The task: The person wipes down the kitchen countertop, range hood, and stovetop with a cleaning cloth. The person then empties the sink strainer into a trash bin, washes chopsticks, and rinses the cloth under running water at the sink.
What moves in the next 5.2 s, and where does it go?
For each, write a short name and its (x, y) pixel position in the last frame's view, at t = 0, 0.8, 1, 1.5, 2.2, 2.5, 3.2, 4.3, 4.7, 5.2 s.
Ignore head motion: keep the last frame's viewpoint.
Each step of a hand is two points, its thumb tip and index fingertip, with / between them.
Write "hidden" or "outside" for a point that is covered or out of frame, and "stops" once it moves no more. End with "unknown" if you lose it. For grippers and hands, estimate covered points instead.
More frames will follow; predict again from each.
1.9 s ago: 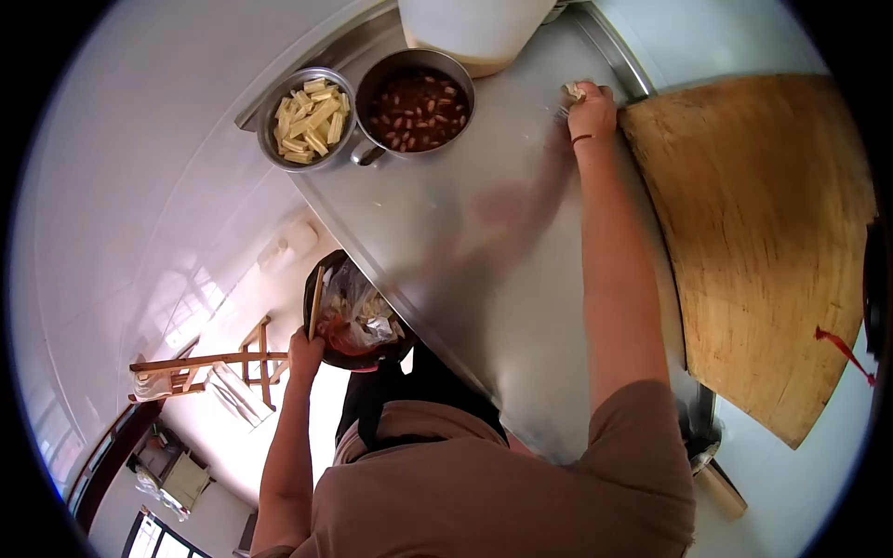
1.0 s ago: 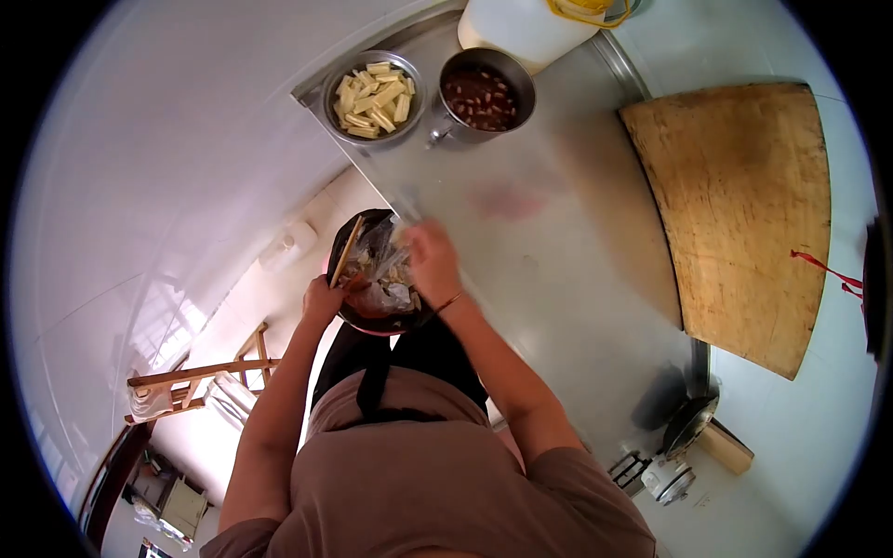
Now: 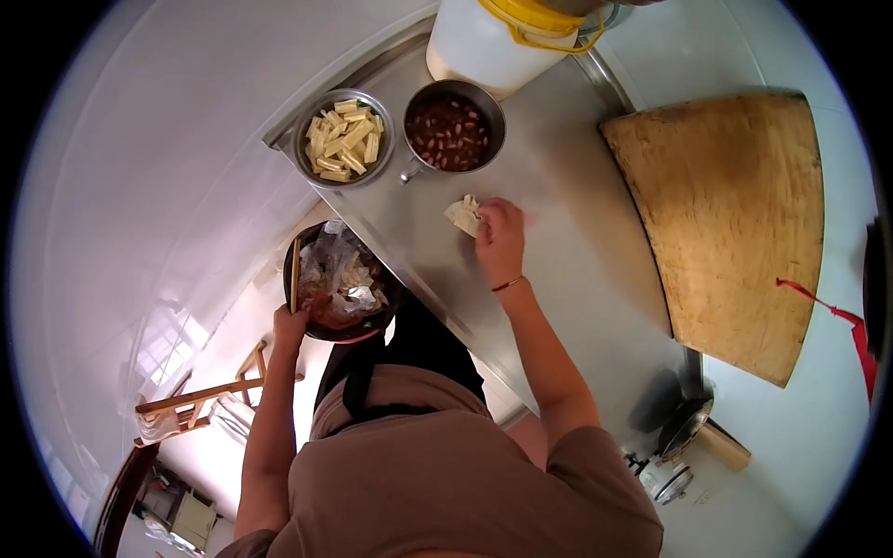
small trash bin with black liner: (342, 282) (346, 282) (348, 282) (349, 280) (350, 286) (351, 289) (354, 290) (354, 287) (355, 288) (359, 292)
pair of wooden chopsticks: (294, 276) (304, 283) (306, 282) (308, 279) (308, 278) (311, 279) (312, 275) (314, 274) (315, 279) (317, 284)
crumpled paper tissue: (463, 213) (512, 121) (521, 103) (573, 103) (584, 212) (521, 216) (445, 240) (449, 222) (450, 216) (419, 245)
left hand: (306, 307)/(300, 310) (316, 309)/(313, 312) (319, 310)/(317, 312) (318, 307)/(314, 308) (315, 308)/(312, 311) (317, 308)/(313, 310) (321, 309)/(316, 311) (318, 305)/(313, 306) (319, 309)/(315, 309) (321, 315)/(317, 315)
right hand: (485, 221)/(486, 210) (545, 57)/(544, 53) (525, 107)/(523, 101) (580, 112)/(578, 106) (585, 219)/(587, 213) (514, 228)/(514, 224) (457, 255)/(456, 250) (496, 138)/(493, 133) (466, 220)/(465, 215) (429, 255)/(428, 249)

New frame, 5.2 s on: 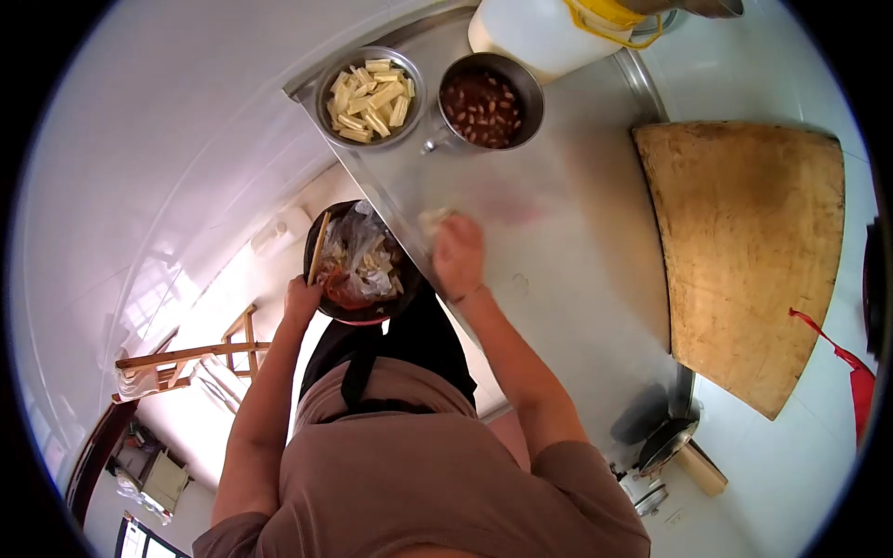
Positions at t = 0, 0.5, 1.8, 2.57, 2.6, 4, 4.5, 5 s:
small trash bin with black liner: (361, 264) (356, 265) (355, 263) (343, 265) (342, 265) (311, 248) (344, 294) (410, 373)
pair of wooden chopsticks: (318, 250) (311, 256) (307, 256) (298, 263) (298, 263) (263, 259) (289, 292) (360, 366)
crumpled paper tissue: (435, 220) (390, 202) (405, 169) (380, 148) (382, 152) (300, 240) (418, 334) (457, 420)
left hand: (318, 283)/(314, 283) (314, 288)/(310, 288) (311, 290)/(310, 290) (305, 292)/(303, 295) (305, 292)/(302, 296) (281, 287)/(279, 289) (298, 324)/(296, 325) (361, 395)/(358, 393)
right hand: (444, 233)/(443, 226) (398, 217)/(390, 210) (417, 181)/(422, 148) (382, 159)/(406, 133) (384, 163)/(410, 136) (312, 256)/(304, 248) (427, 350)/(432, 336) (460, 424)/(465, 413)

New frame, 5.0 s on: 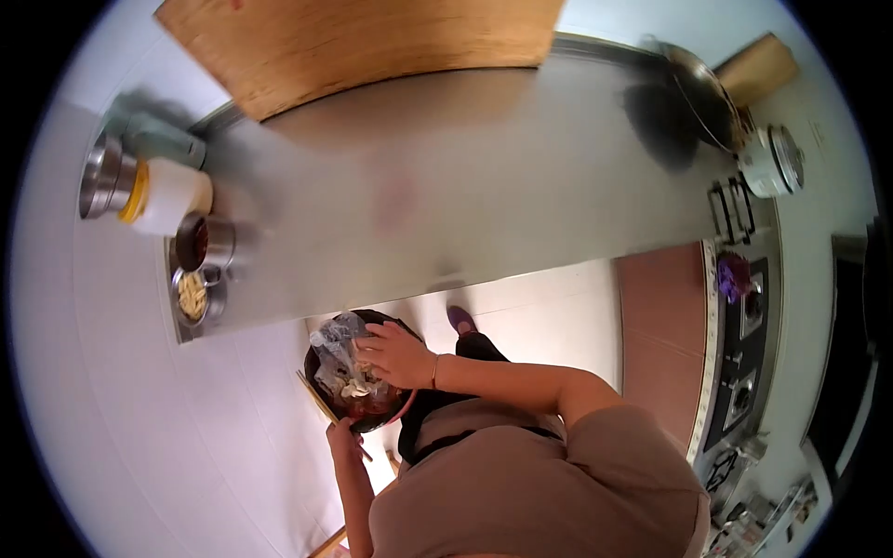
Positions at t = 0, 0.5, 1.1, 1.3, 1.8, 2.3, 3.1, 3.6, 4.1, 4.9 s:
small trash bin with black liner: (357, 371) (510, 392) (635, 383) (651, 363) (628, 349) (627, 358) stops
pair of wooden chopsticks: (321, 402) (391, 381) (543, 352) (575, 343) (495, 352) (548, 342) (553, 290) (551, 321) (576, 345) (634, 276)
crumpled paper tissue: (363, 365) (603, 356) (603, 356) (603, 356) (603, 356) (603, 356) (603, 356) (603, 356) hidden hidden
left hand: (350, 419)/(350, 420) (412, 409)/(406, 410) (537, 384)/(536, 381) (578, 365)/(564, 362) (504, 371)/(492, 368) (551, 351)/(543, 348) (560, 305)/(556, 307) (550, 330)/(545, 333) (572, 357)/(566, 356) (636, 302)/(625, 299)
right hand: (376, 365)/(360, 354) (496, 373)/(513, 336) (575, 403)/(570, 399) (591, 390)/(587, 389) (591, 372)/(591, 368) (573, 354)/(562, 352) (574, 278)/(574, 277) (613, 314)/(615, 312) (670, 349)/(678, 339) (732, 270)/(736, 266)

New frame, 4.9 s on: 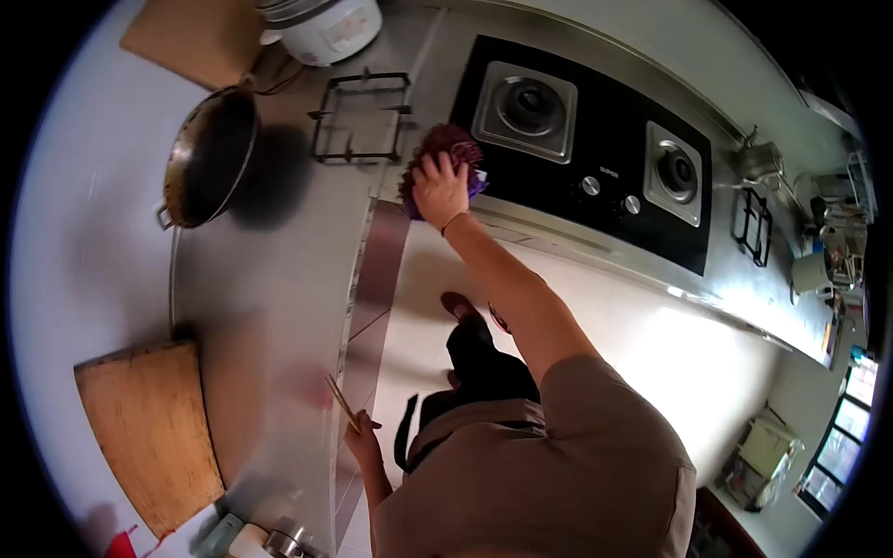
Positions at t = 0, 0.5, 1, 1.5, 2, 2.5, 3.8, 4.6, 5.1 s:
pair of wooden chopsticks: (343, 403) (349, 343) (359, 314) (318, 355) (313, 375) (316, 437) (291, 455) (298, 487) (289, 470)
maroon and purple shaggy cleaning cloth: (444, 165) (550, 219) (659, 263) (664, 261) (511, 208) (332, 236) (280, 240) (281, 387) (226, 251)
left hand: (365, 417)/(365, 414) (370, 359)/(371, 357) (376, 339)/(376, 338) (342, 371)/(346, 369) (335, 386)/(340, 382) (336, 439)/(342, 435) (301, 449)/(308, 444) (307, 477)/(311, 472) (296, 463)/(303, 458)
right hand: (418, 187)/(419, 170) (540, 248)/(532, 231) (651, 280)/(653, 264) (662, 251)/(670, 240) (493, 211)/(488, 189) (340, 237)/(320, 223) (271, 250)/(257, 234) (287, 403)/(269, 398) (217, 261)/(209, 242)

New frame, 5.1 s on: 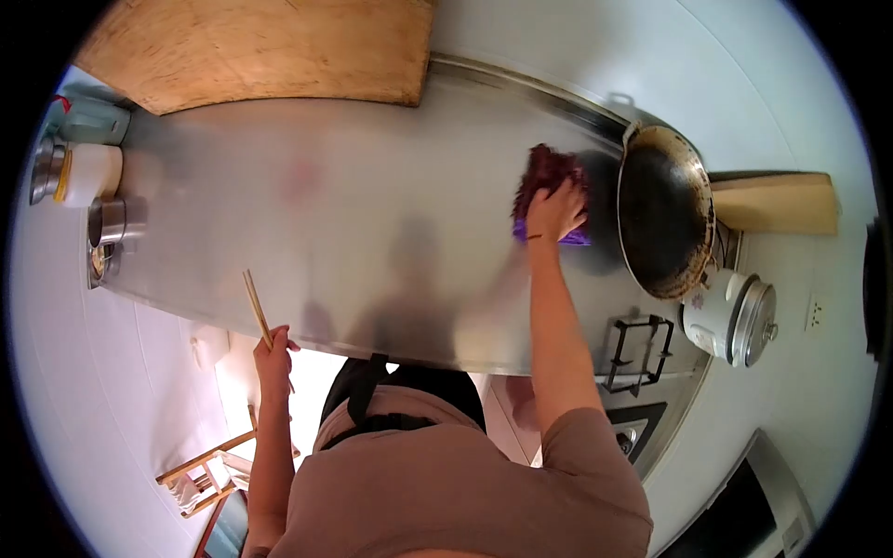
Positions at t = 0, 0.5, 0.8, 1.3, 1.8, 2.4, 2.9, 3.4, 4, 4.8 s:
pair of wooden chopsticks: (258, 311) (250, 335) (248, 326) (262, 338) (277, 332) (218, 377) (201, 395) (229, 339) (243, 334) (170, 419)
maroon and purple shaggy cleaning cloth: (550, 193) (514, 131) (407, 186) (467, 112) (566, 162) (358, 146) (252, 255) (519, 228) (525, 343) (178, 301)
left hand: (282, 331)/(287, 329) (272, 350)/(278, 347) (270, 341)/(277, 339) (286, 352)/(292, 349) (302, 349)/(307, 345) (240, 385)/(246, 379) (222, 398)/(228, 393) (256, 356)/(264, 352) (268, 352)/(276, 348) (187, 418)/(192, 413)
right hand: (547, 190)/(571, 179) (504, 116)/(526, 113) (393, 203)/(393, 180) (463, 111)/(456, 90) (565, 158)/(581, 148) (341, 144)/(364, 126) (250, 271)/(241, 247) (514, 234)/(528, 212) (512, 357)/(539, 342) (179, 322)/(166, 307)

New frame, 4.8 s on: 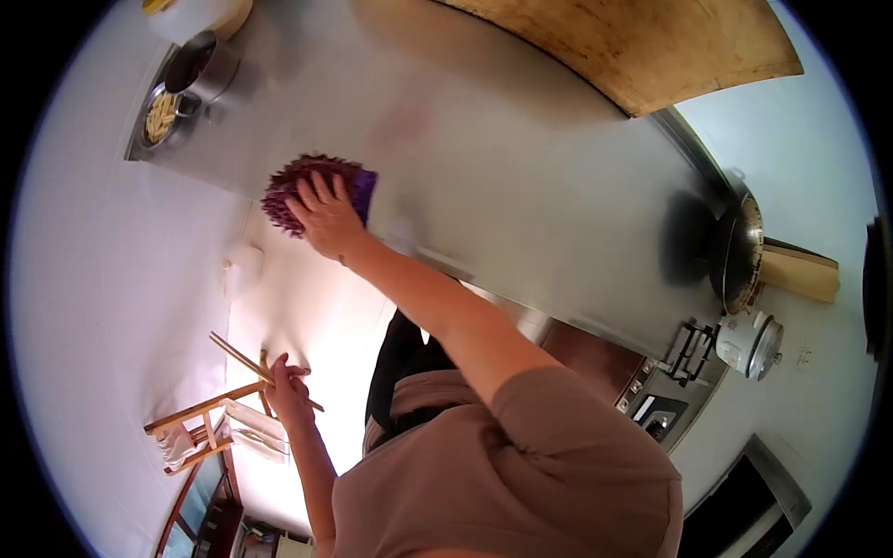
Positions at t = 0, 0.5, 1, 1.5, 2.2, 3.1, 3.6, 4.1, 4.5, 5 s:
pair of wooden chopsticks: (247, 361) (273, 291) (311, 216) (185, 248) (172, 88) (147, 106) (107, 193) (97, 200) stops
maroon and purple shaggy cleaning cloth: (317, 195) (493, 141) (632, 249) (364, 183) (243, 165) (194, 151) (215, 101) (204, 68) (206, 84) (197, 72)
steel pot of bean soup: (204, 67) (204, 67) (204, 67) (204, 67) (204, 68) (186, 86) (138, 162) (130, 163) stops
left hand: (280, 362)/(286, 355) (325, 309)/(326, 299) (346, 238)/(352, 237) (205, 259)/(214, 258) (176, 105)/(179, 113) (156, 118)/(157, 127) (117, 200)/(124, 206) (111, 206)/(119, 207) stops
right hand: (307, 223)/(292, 198) (480, 151)/(483, 123) (631, 246)/(649, 243) (350, 213)/(355, 181) (240, 197)/(232, 174) (182, 168)/(175, 145) (207, 121)/(207, 101) (197, 78)/(195, 65) (198, 89)/(200, 80) (191, 76)/(195, 71)

